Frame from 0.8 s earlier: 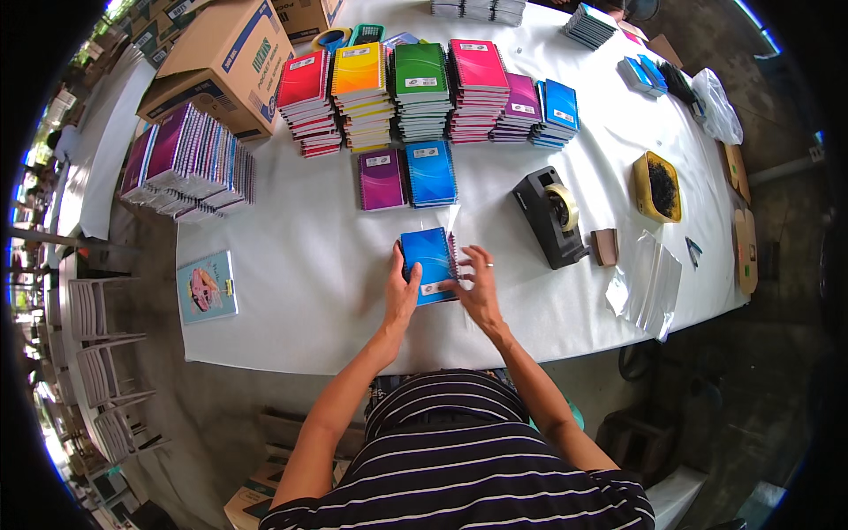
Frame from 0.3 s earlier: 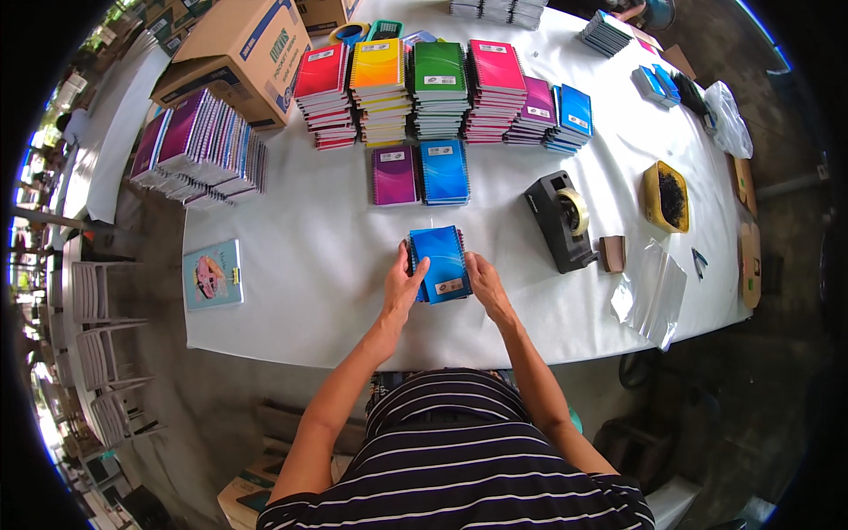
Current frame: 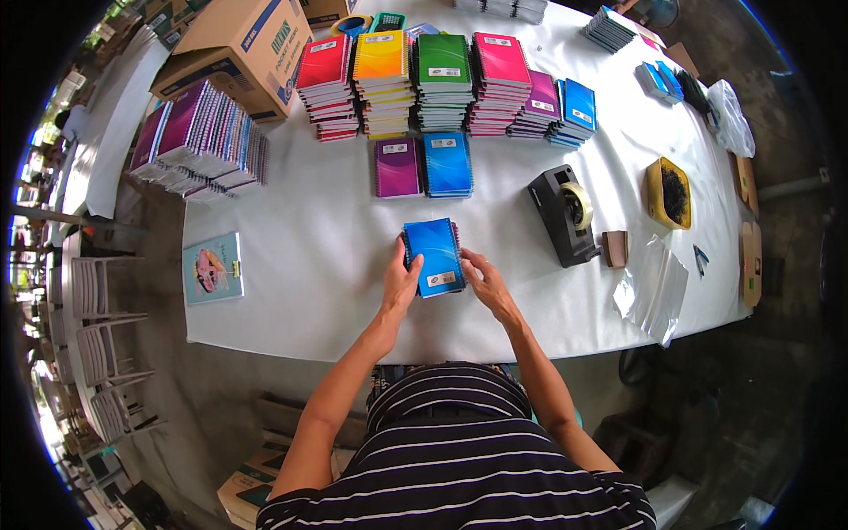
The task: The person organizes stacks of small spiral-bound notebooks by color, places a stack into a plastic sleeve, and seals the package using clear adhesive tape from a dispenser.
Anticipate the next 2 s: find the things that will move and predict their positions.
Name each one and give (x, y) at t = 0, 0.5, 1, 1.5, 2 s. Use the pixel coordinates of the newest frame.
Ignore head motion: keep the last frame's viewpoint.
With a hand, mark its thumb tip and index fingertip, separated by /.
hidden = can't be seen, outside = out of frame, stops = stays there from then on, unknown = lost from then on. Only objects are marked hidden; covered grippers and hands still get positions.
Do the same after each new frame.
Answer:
clear plastic sleeve strip: hidden (514, 277) (507, 258) (447, 256) (446, 277)
left hand: (423, 253)/(400, 235) (417, 252)/(395, 228) (424, 255)/(403, 232) (444, 254)/(413, 233) (433, 258)/(404, 236)
right hand: (466, 261)/(464, 250) (497, 279)/(517, 272) (499, 282)/(510, 281) (439, 301)/(434, 288) (469, 290)/(450, 279)

